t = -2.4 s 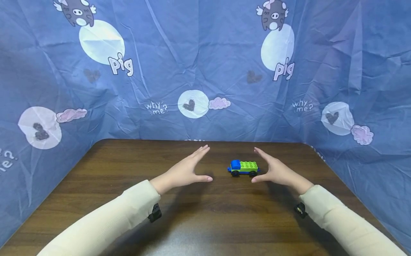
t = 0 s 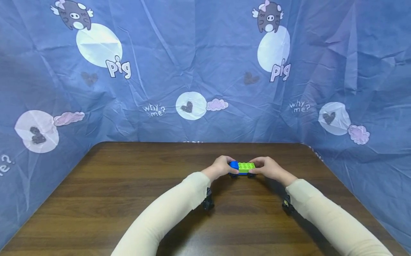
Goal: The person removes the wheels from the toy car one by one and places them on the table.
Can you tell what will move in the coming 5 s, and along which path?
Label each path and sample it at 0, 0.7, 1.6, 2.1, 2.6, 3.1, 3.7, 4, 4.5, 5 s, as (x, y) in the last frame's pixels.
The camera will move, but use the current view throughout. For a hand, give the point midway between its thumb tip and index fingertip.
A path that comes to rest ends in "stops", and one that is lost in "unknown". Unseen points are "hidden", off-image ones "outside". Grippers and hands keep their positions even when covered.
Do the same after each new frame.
blue and green toy car: (242, 169) (242, 167) (238, 159) (234, 157) (226, 158) (218, 160) (212, 164) (212, 162) stops
black toy wheel: (234, 175) (233, 174) (228, 166) (223, 162) (215, 161) (207, 161) (200, 162) (200, 159) (203, 154) (202, 155)
black toy wheel: (251, 175) (251, 174) (247, 167) (242, 167) (234, 168) (224, 172) (215, 177) (213, 174) stops
left hand: (234, 165) (233, 164) (227, 155) (224, 151) (217, 150) (210, 151) (206, 152) (206, 147) (197, 154) (203, 158)
right hand: (244, 165) (244, 163) (242, 157) (237, 155) (223, 158) (213, 161) (205, 165) (205, 162) (206, 158) (205, 159)

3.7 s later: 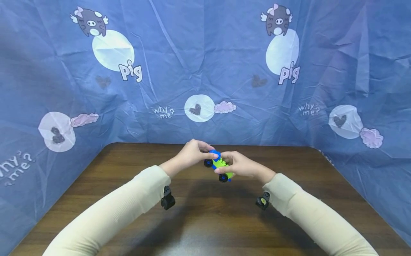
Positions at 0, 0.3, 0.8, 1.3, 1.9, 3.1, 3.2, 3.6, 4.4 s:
black toy wheel: (208, 163) (208, 160) (211, 155) (211, 156) (211, 157) (215, 158) (214, 157) (207, 151) (197, 151)
left hand: (214, 153) (213, 148) (205, 155) (211, 160) (210, 160) (214, 160) (213, 159) (206, 155) (195, 151)
right hand: (213, 166) (212, 164) (214, 159) (213, 160) (213, 162) (218, 161) (219, 161) (222, 158) (222, 160)

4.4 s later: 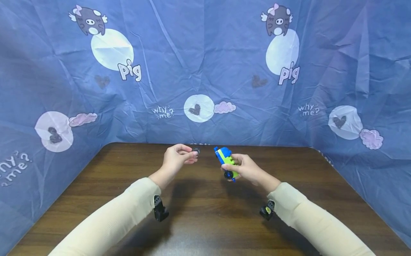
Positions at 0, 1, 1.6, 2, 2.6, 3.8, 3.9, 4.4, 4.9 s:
black toy wheel: (196, 151) (187, 158) (185, 164) stops
left hand: (194, 151) (185, 155) (182, 161) (182, 163) (182, 162) (187, 158) (188, 159) (201, 162) (216, 172)

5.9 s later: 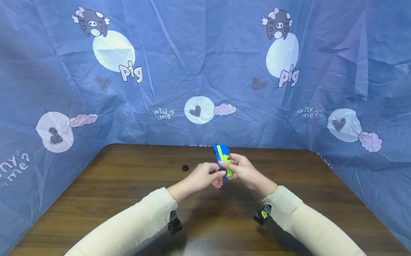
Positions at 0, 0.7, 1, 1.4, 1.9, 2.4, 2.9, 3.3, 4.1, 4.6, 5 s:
black toy wheel: (223, 172) (224, 171) (225, 170) (225, 169) (217, 167) (207, 165) (194, 161) (183, 161) (174, 163) (173, 166) (174, 168)
left hand: (221, 173) (223, 171) (224, 171) (222, 171) (214, 166) (204, 162) (191, 159) (181, 158) (173, 160) (172, 163) (171, 164)

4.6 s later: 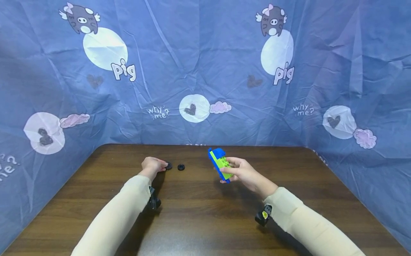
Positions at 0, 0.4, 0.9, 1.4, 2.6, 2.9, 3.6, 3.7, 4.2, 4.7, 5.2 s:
left hand: (167, 163) (166, 164) (167, 163) (166, 159) (176, 151) (183, 150) (202, 151) (203, 152) (206, 158) (205, 159) (203, 160)

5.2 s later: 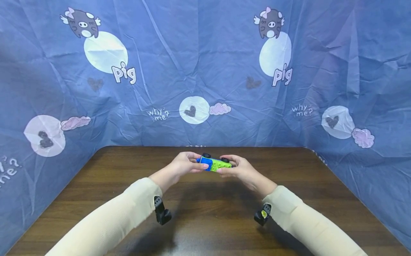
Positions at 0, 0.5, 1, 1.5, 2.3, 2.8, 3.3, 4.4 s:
blue and green toy car: (215, 164) (215, 159) (214, 160) (216, 160) (217, 163) (217, 166) (219, 169) (219, 176)
left hand: (203, 161) (204, 161) (204, 161) (208, 164) (212, 166) (212, 169) (214, 171) (217, 164)
right hand: (217, 162) (217, 162) (215, 161) (216, 157) (216, 159) (215, 162) (215, 163) (213, 170)

